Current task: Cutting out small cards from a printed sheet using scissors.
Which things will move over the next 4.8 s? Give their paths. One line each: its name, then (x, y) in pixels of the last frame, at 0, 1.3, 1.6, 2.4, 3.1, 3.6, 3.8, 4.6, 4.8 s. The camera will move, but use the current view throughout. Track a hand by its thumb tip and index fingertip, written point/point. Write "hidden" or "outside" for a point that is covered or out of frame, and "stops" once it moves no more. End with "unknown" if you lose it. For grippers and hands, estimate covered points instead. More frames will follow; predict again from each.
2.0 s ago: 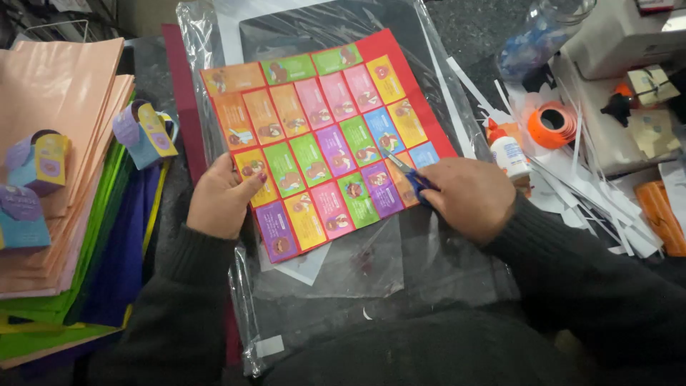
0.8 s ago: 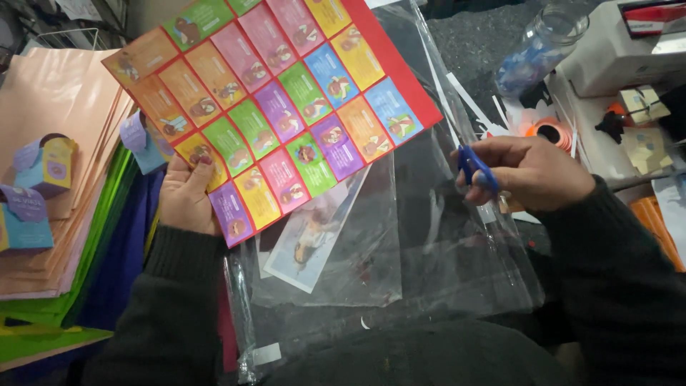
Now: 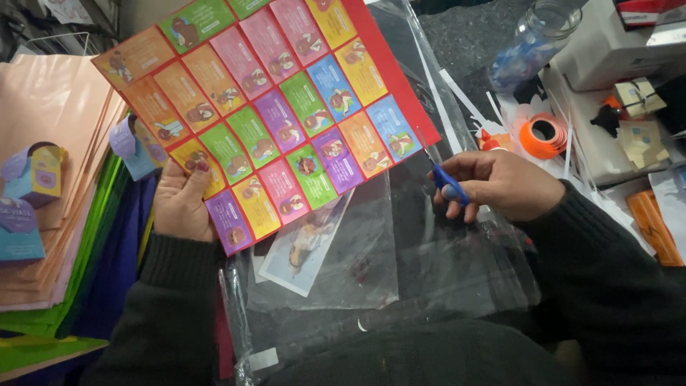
red sheet of colorful printed cards: (270, 110) (267, 108) (267, 107) (274, 111) (278, 117) (277, 117) (280, 121) (288, 123) (287, 122)
left hand: (204, 162)/(198, 138) (203, 161)/(194, 142) (204, 162)/(195, 140) (210, 165)/(202, 141) (212, 166)/(204, 140) (211, 167)/(207, 144) (214, 168)/(210, 147) (217, 169)/(217, 149) (217, 169)/(215, 148)
right hand: (454, 190)/(435, 178) (451, 189)/(438, 182) (451, 188)/(438, 181) (447, 187)/(436, 177) (445, 187)/(437, 172) (444, 185)/(448, 169) (453, 182)/(458, 168) (449, 177)/(455, 166) (446, 178)/(458, 167)

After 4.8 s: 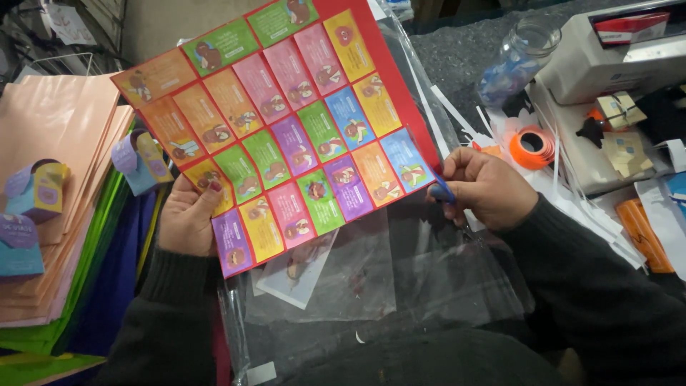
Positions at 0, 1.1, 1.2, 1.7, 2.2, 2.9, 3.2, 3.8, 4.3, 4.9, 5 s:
red sheet of colorful printed cards: (283, 137) (281, 145) (283, 147) (281, 144) (291, 145) (292, 152) (292, 151) (289, 151) (295, 158) stops
left hand: (214, 183)/(213, 163) (232, 199)/(226, 172) (234, 199)/(230, 172) (231, 198)/(229, 174) (232, 195)/(240, 172) (235, 200)/(240, 177) (235, 202)/(241, 179) (239, 204)/(241, 178) (243, 209)/(246, 180) stops
right hand: (437, 188)/(449, 177) (442, 189)/(441, 179) (441, 188)/(436, 178) (437, 186)/(428, 180) (444, 187)/(429, 180) (440, 187)/(428, 181) (439, 186)/(427, 181) (438, 189)/(423, 176) stops

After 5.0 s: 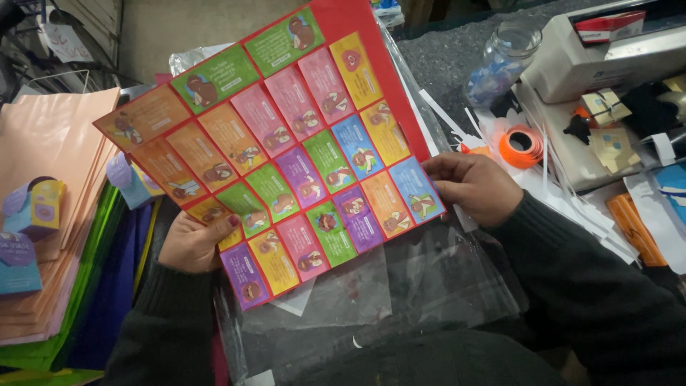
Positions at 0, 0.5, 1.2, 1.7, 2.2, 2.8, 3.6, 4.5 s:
red sheet of colorful printed cards: (283, 163) (290, 172) (285, 168) (292, 167) (292, 173) (292, 177) (291, 177) (295, 185)
left hand: (234, 217)/(236, 190) (237, 223)/(242, 195) (232, 224)/(234, 192) (225, 205)/(226, 183) (221, 207)/(227, 185) (224, 210)/(222, 181) (227, 209)/(225, 183) (229, 212)/(229, 182)
right hand: (429, 185)/(416, 175) (433, 187)/(418, 167) (435, 185)/(421, 170) (429, 188)/(418, 169) (434, 191)/(421, 168) (432, 192)/(416, 165) (427, 183)/(414, 168) (428, 181)/(417, 160)

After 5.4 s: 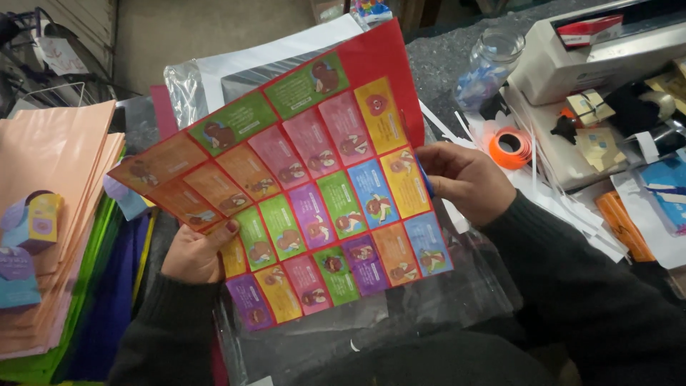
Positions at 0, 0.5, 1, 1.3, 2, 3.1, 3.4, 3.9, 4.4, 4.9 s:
red sheet of colorful printed cards: (298, 196) (299, 196) (301, 203) (301, 202) (305, 208) stops
left hand: (233, 223)/(233, 194) (234, 223)/(236, 194) (237, 226)/(238, 198) (237, 226)/(238, 199) (239, 230)/(241, 203) stops

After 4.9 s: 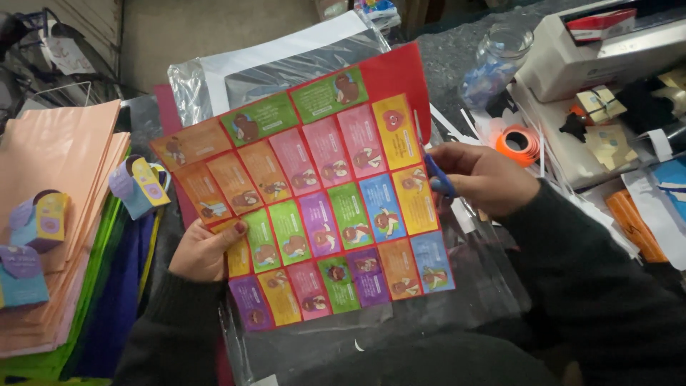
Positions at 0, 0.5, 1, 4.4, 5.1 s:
red sheet of colorful printed cards: (311, 205) (276, 172) (248, 154) (286, 161) (245, 161)
small blue-handled scissors: (436, 172) (446, 176) (426, 216) hidden (400, 257)
left hand: (241, 224)/(246, 200) (218, 213)/(218, 187) (198, 206)/(198, 175) (231, 228)/(242, 221) (204, 228)/(212, 212)
right hand: (436, 183)/(419, 167) (448, 192)/(427, 175) (437, 236)/(406, 207) unknown

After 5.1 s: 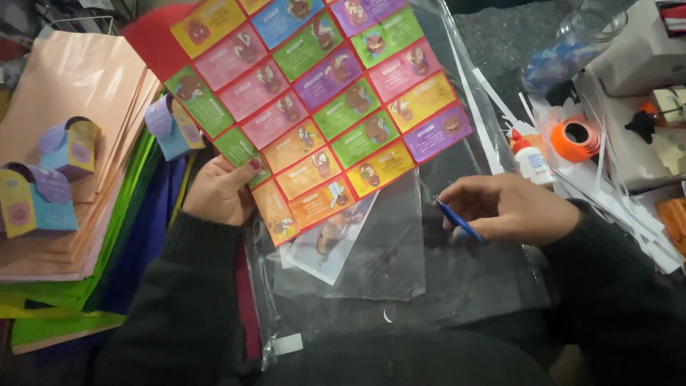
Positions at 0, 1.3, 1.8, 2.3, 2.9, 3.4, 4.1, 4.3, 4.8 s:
red sheet of colorful printed cards: (303, 99) (309, 98) (307, 98) (309, 99) (310, 101) (312, 104) (315, 107) (312, 107) (326, 116)
small blue-handled scissors: (450, 213) (442, 194) (442, 193) (442, 194) (442, 195) (438, 193) (436, 195) (453, 208) (461, 218)
left hand: (257, 162)/(265, 148) (259, 164)/(266, 153) (260, 163)/(268, 153) (260, 166)/(268, 154) (262, 166)/(270, 153) (266, 169)/(274, 158) (265, 170)/(272, 156) (265, 169)/(270, 151) (271, 173)/(281, 160)
right hand: (465, 233)/(440, 206) (449, 213)/(433, 190) (451, 209)/(436, 192) (449, 209)/(436, 192) (448, 211)/(436, 193) (442, 207)/(428, 187) (440, 212)/(427, 200) (461, 226)/(439, 219) (470, 231)/(450, 231)

